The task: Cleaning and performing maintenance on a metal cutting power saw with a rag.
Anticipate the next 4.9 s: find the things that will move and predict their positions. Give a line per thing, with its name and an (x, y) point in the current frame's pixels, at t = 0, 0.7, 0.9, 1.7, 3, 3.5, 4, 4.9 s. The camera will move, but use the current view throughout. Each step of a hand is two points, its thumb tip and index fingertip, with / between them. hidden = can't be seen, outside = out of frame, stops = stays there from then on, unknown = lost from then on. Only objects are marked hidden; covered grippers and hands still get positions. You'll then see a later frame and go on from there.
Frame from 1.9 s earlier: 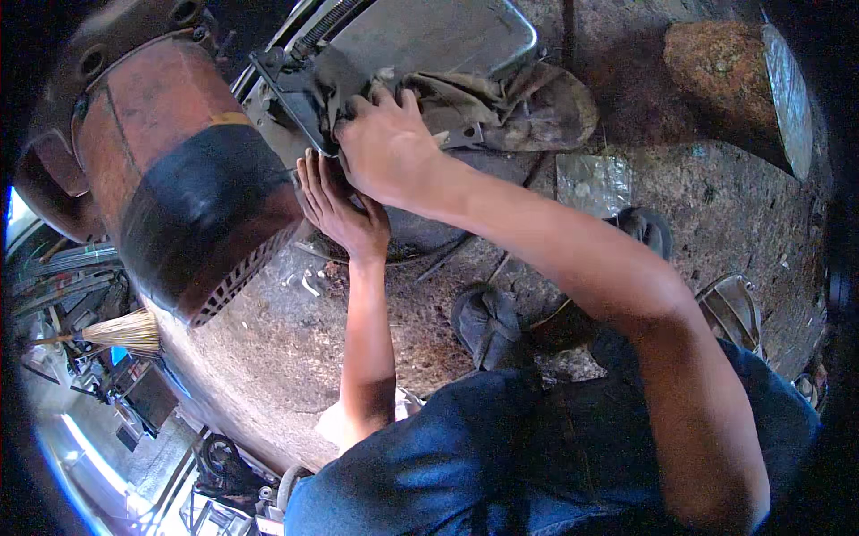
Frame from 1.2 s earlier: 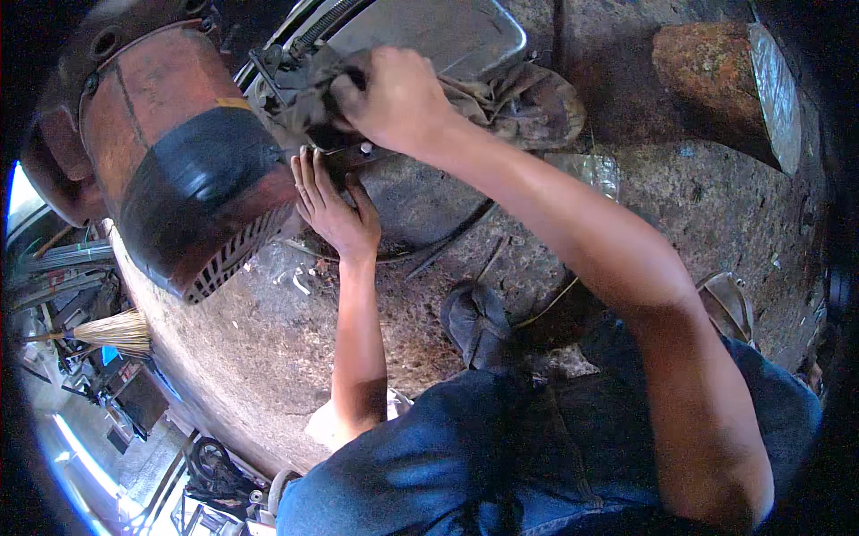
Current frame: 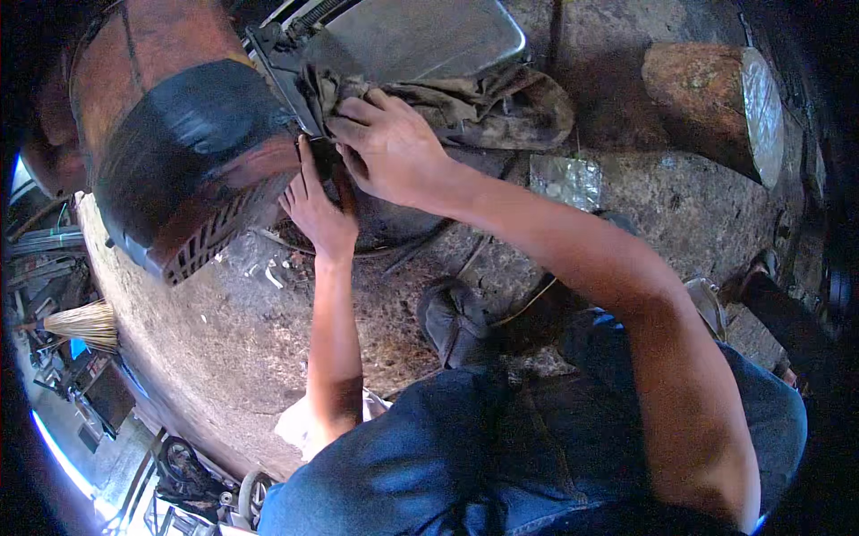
dirty brown rag: (450, 110) (375, 129) (411, 38) hidden (446, 134) (446, 103) (501, 125) (495, 128)
flat metal stop bar with holes: (364, 134) (364, 134) (364, 134) (364, 134) (346, 142) (361, 181) (404, 185) (370, 154)
left hand: (340, 167)/(306, 137) (337, 169)/(309, 138) (332, 174)/(304, 143) (323, 182)/(303, 159) (289, 202)/(277, 186) (383, 201)/(351, 178) (405, 195)/(389, 163) (416, 202)/(405, 169)
right hand: (355, 146)/(343, 119) (417, 126)/(400, 115) (418, 72)/(405, 56) unknown

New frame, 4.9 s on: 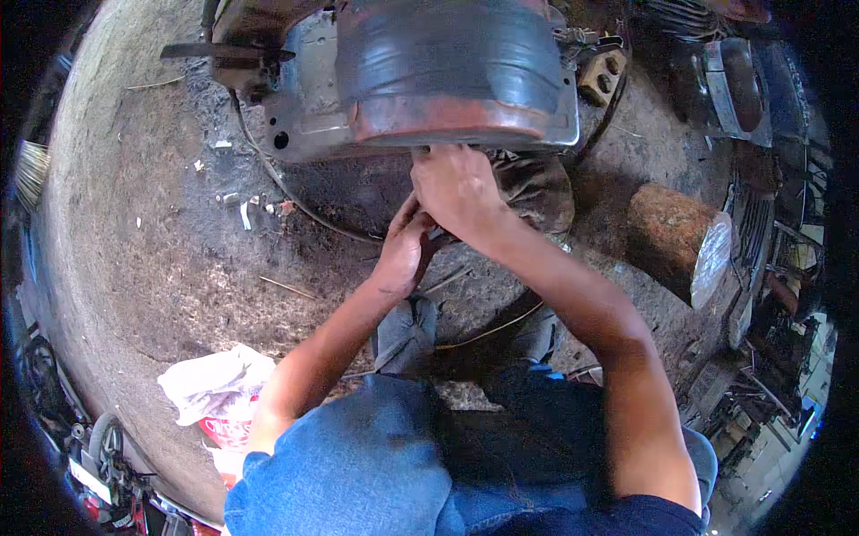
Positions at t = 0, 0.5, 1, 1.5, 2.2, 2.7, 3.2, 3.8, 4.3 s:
dirty brown rag: (530, 188) (528, 187) (527, 193) (532, 190) (537, 172) (539, 173) (526, 178) (564, 171) (554, 180)
flat metal stop bar with holes: (420, 153) (426, 156) (432, 159) (437, 153) (405, 147) (415, 143) (407, 146) (451, 130) (430, 134)
left hand: (431, 212)/(428, 181) (430, 213)/(429, 184) (425, 221)/(433, 209) (426, 226)/(433, 216) (333, 160)/(344, 158) (330, 153)/(348, 149) (324, 159)/(341, 156) (321, 149)/(329, 152) (303, 146)/(314, 144)
right hand: (420, 171)/(429, 165) (417, 185)/(424, 173) (425, 203)/(439, 194) (423, 191)/(431, 188) (503, 82)/(500, 59) (494, 104)/(488, 80) (478, 103)/(466, 75) (595, 111)/(592, 102) (578, 117)/(578, 113)

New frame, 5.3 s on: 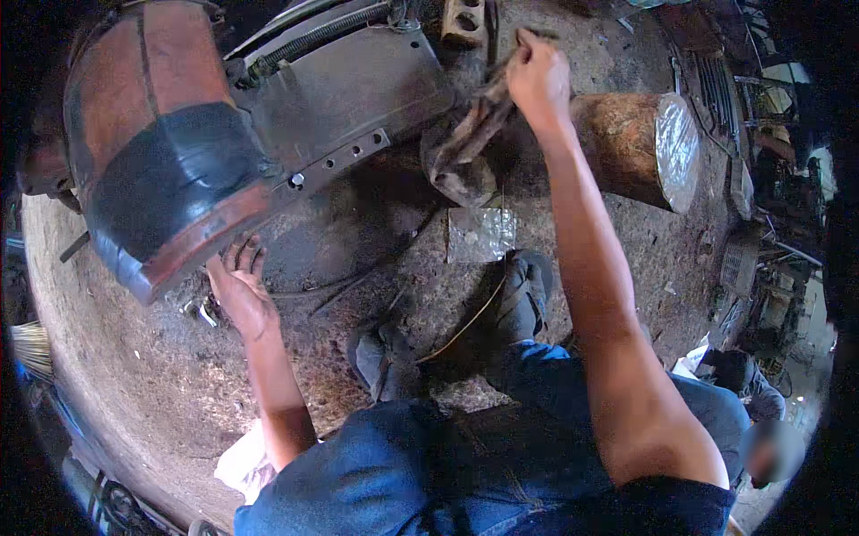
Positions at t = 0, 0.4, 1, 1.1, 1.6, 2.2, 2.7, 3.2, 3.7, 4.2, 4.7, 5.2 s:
dirty brown rag: (467, 141) (447, 160) (405, 157) (399, 174) (378, 205) (243, 252) (229, 196) (268, 200) (305, 226) (261, 160) (258, 173) (258, 176)
flat metal stop bar with holes: (306, 176) (302, 178) (283, 229) (289, 224) (319, 199) (273, 183) (273, 183) (306, 161) (297, 161) (291, 165) (288, 174) (301, 157)
left hand: (205, 251)/(219, 238) (206, 252)/(221, 242) (253, 276)/(266, 259) (272, 279)/(284, 261) (368, 272)/(356, 251) (252, 269)/(228, 250) (227, 192)/(192, 185) (274, 224)/(258, 202) (282, 226)/(281, 203) (279, 207)/(264, 174) (265, 199)/(253, 172) (271, 210)/(257, 182)
right hand: (502, 55)/(499, 40) (446, 75)/(441, 55) (297, 201)/(297, 182) (286, 240)/(287, 223) (307, 256)/(304, 241) (287, 281)/(257, 248) (302, 235)/(298, 202) (335, 215)/(326, 204) (332, 248)/(330, 243) (328, 266)/(323, 257) (322, 272)/(324, 262) (327, 199)/(322, 183)

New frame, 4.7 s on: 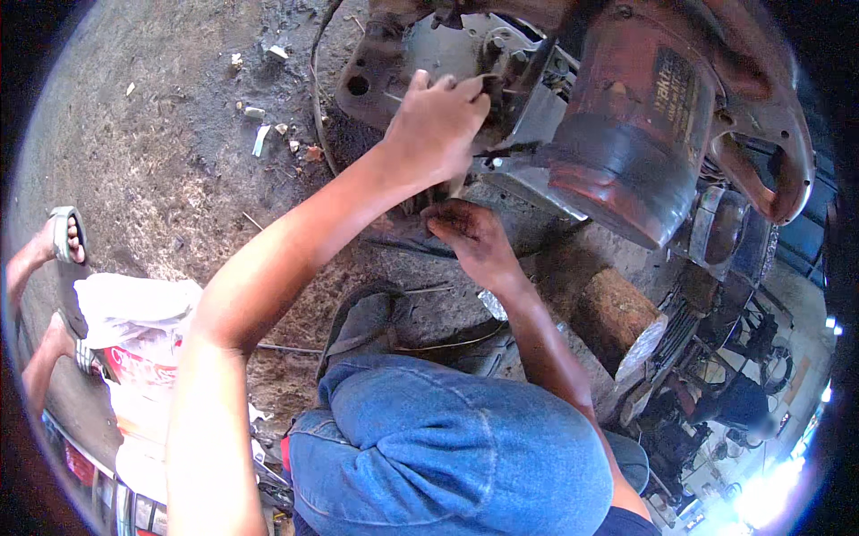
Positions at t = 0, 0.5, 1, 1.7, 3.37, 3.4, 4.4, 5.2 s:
dirty brown rag: (483, 121) (478, 121) (471, 141) (444, 200) (448, 199) (447, 202) (451, 200) (442, 166)
flat metal stop bar with holes: (503, 153) (517, 153) (525, 153) (521, 156) (514, 152) stops
left hand: (462, 138)/(478, 114) (452, 147)/(471, 122) (460, 151)/(484, 128) (458, 150)/(489, 119) (454, 173)/(480, 139) (457, 173)/(480, 141) (446, 161)/(478, 123) (443, 129)/(455, 95)
right hand: (433, 227)/(431, 219) (501, 195)/(502, 180) (498, 178)/(517, 143) (470, 182)/(497, 135) (467, 184)/(500, 136) (469, 185)/(503, 138) (467, 182)/(500, 136) (467, 175)/(493, 145)

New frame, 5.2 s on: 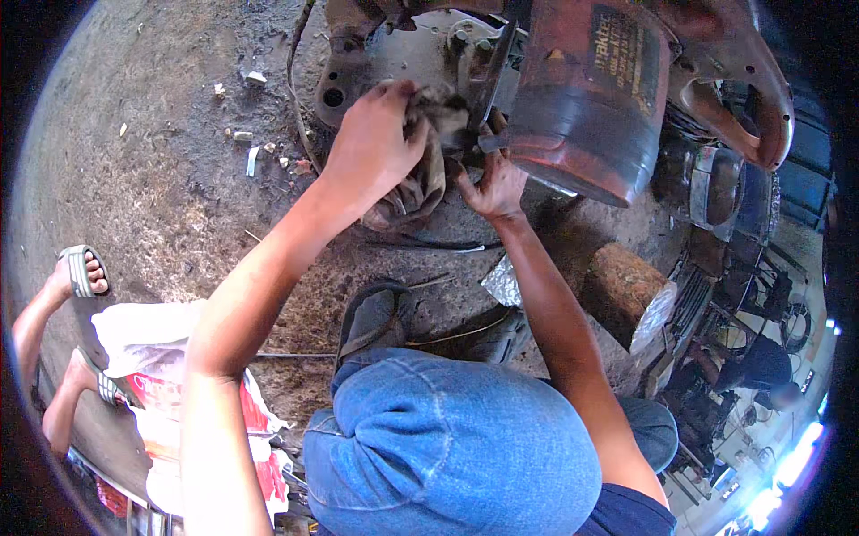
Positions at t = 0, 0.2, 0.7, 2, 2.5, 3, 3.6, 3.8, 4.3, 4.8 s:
dirty brown rag: (423, 161) (442, 129) (431, 180) (432, 182) (438, 168) (425, 161) (428, 160) (428, 176) (428, 123) (411, 78)
left hand: (419, 126)/(425, 92) (447, 92)/(441, 59) (448, 124)/(462, 102) (442, 145)/(448, 128) (478, 47)/(482, 32) (458, 53)/(460, 43) (464, 86)/(470, 76) (434, 131)/(437, 125) (450, 110)/(441, 108) (312, 95)/(309, 78)
right hand: (452, 167)/(473, 135) (454, 169)/(482, 124) (457, 167)/(477, 135) (449, 172)/(474, 127) (452, 163)/(470, 137) (453, 165)/(468, 136) (452, 164)/(477, 124) (450, 166)/(474, 129) (424, 158)/(466, 107) (409, 75)/(451, 37)

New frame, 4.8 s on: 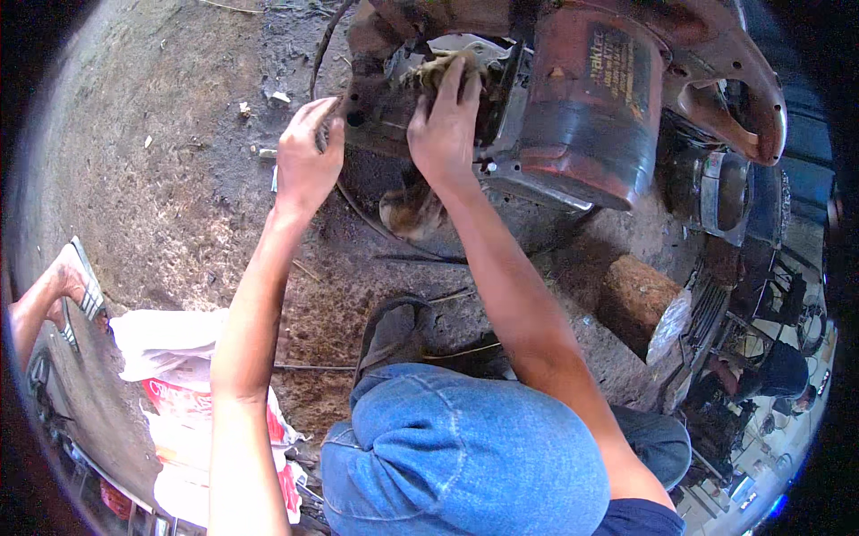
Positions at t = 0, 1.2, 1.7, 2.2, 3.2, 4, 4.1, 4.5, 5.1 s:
dirty brown rag: (429, 100) (397, 121) (392, 134) (390, 142) (430, 217) (417, 276) (386, 290) (408, 101) (284, 144)
left hand: (337, 116)/(335, 100) (339, 124)/(337, 106) (330, 124)/(328, 105) (339, 122)/(334, 104) (397, 267)/(396, 226) (405, 217)/(405, 184) (358, 197)/(379, 185) (298, 131)/(311, 117) (254, 158)/(264, 136)
right hand: (427, 97)/(464, 60) (399, 117)/(395, 99) (400, 110)/(399, 101) (394, 116)/(390, 106) (480, 193)/(443, 168) (409, 272)/(418, 249) (384, 287)/(381, 253) (390, 121)/(428, 88) (314, 152)/(319, 122)

